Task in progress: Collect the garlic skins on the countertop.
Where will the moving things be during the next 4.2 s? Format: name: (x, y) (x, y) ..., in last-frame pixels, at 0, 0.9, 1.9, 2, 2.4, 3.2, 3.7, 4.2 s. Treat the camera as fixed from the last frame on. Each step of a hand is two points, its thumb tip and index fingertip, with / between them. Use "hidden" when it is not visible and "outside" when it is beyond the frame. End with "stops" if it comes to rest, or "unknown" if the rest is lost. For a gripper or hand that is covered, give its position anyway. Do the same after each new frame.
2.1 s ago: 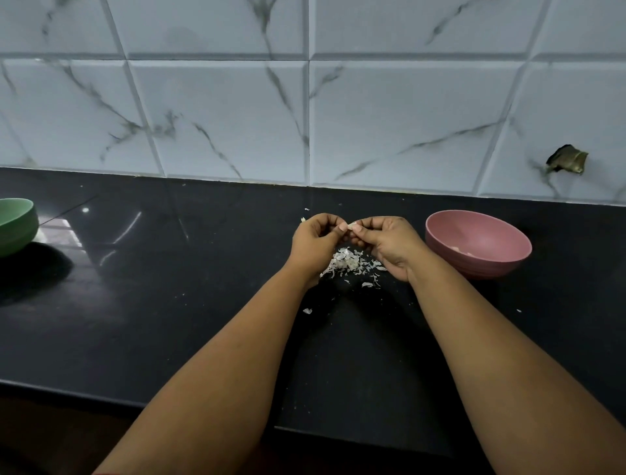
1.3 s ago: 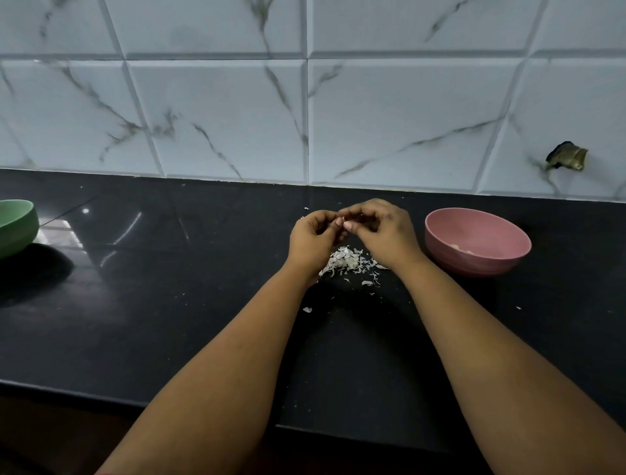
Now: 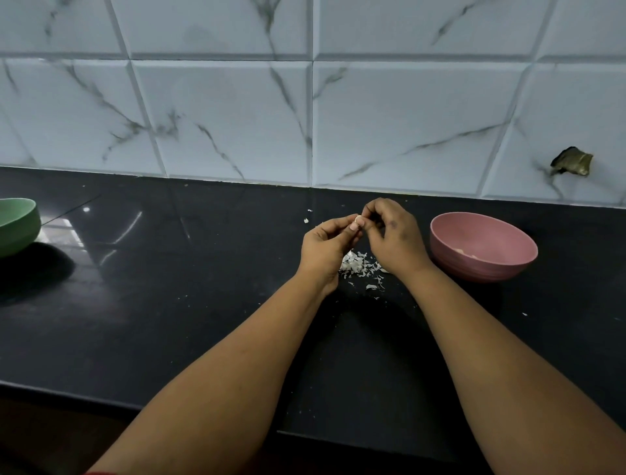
small garlic clove: (358, 221) (341, 217) (349, 227) (356, 231) (361, 230) (362, 225) (354, 224) (350, 231)
left hand: (359, 226)/(361, 219) (341, 222)/(345, 216) (346, 233)/(349, 223) (346, 232)/(346, 216) (347, 230)/(348, 213) (360, 234)/(357, 226) (348, 227)/(352, 228) (345, 230)/(348, 231)
right hand: (363, 220)/(366, 221) (363, 224)/(363, 218) (354, 229)/(354, 225) (358, 227)/(357, 228) (364, 232)/(360, 232) (361, 222)/(360, 227) (363, 227)/(353, 229) (354, 232)/(352, 225)

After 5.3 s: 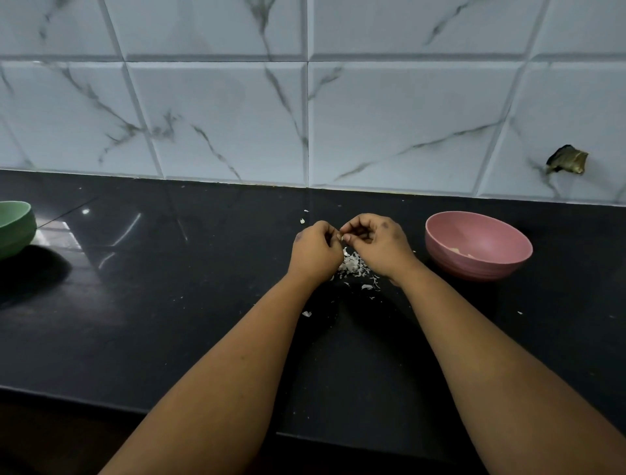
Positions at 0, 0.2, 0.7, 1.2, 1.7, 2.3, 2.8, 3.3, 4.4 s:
pile of white garlic skins: (354, 265) (354, 265) (354, 265) (354, 265) (354, 265) (345, 264) (333, 267) stops
left hand: (332, 236)/(335, 240) (334, 234)/(339, 242) (324, 233)/(330, 238) (342, 224)/(346, 241) (328, 249)/(344, 249) (330, 240)/(318, 250) (283, 220)/(279, 226) (276, 219)/(269, 218) (285, 221)/(279, 218)
right hand: (346, 239)/(342, 234) (344, 235)/(341, 232) (358, 222)/(348, 218) (356, 229)/(352, 221) (485, 213)/(479, 216) (360, 236)/(369, 240) (335, 225)/(332, 215) (307, 222)/(312, 208) (343, 256)/(341, 252)

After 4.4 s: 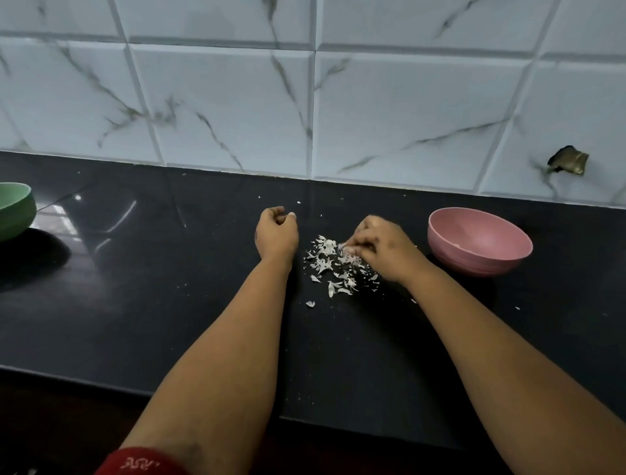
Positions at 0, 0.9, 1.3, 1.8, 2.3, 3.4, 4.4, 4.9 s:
pile of white garlic skins: (336, 263) (337, 268) (337, 268) (338, 287) (340, 283) (334, 282) (326, 307) (321, 322)
left hand: (290, 213)/(284, 209) (255, 197)/(282, 209) (260, 196)/(284, 209) (318, 223)/(334, 243) (307, 245)/(313, 270) (262, 252)/(283, 254) (286, 380)/(319, 421) unknown
right hand: (346, 249)/(345, 245) (303, 215)/(305, 200) (302, 222)/(288, 219) (347, 262)/(331, 251) (375, 275)/(367, 250) (312, 325)/(359, 258) (291, 296)/(288, 290) (298, 349)/(289, 348)

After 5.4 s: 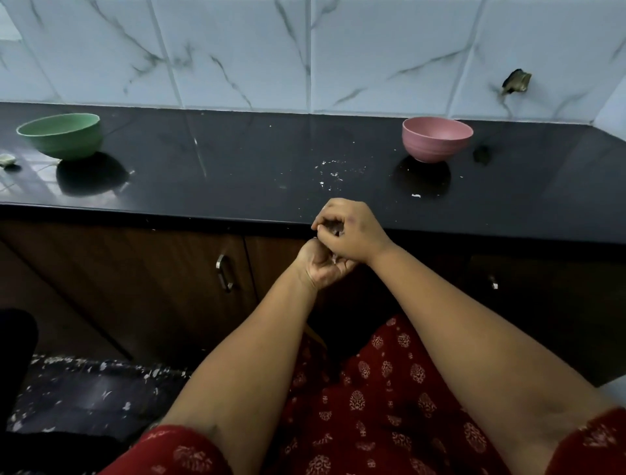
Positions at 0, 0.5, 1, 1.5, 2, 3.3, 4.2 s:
pile of white garlic skins: (335, 245) (347, 252) (358, 258) (354, 259) (330, 256) hidden (323, 256)
left hand: (341, 229)/(354, 225) (342, 235)/(355, 233) (355, 242)/(390, 262) (346, 247)/(387, 264) (341, 228)/(365, 231) unknown
right hand: (323, 228)/(315, 231) (330, 241)/(317, 236) (342, 212)/(354, 211) (394, 188)/(411, 176) (318, 225)/(315, 207) (282, 181)/(283, 167) (344, 185)/(358, 173)

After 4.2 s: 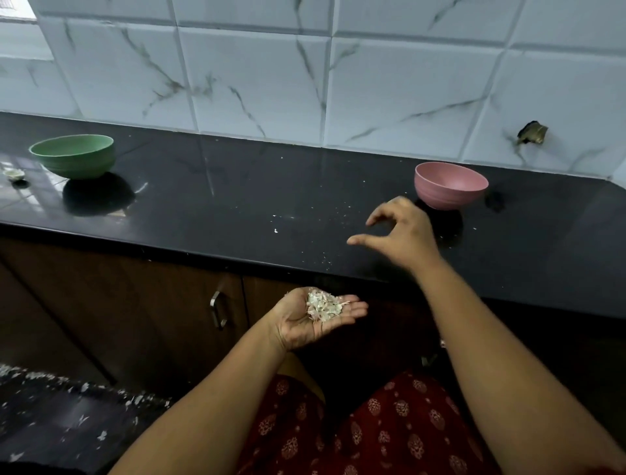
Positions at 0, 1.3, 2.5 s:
pile of white garlic skins: (324, 306) (273, 298) hidden
left hand: (326, 298)/(357, 310) (278, 291)/(307, 296) (59, 459)/(67, 455)
right hand: (351, 234)/(367, 222) (303, 219)/(311, 208) (33, 462)/(52, 474)

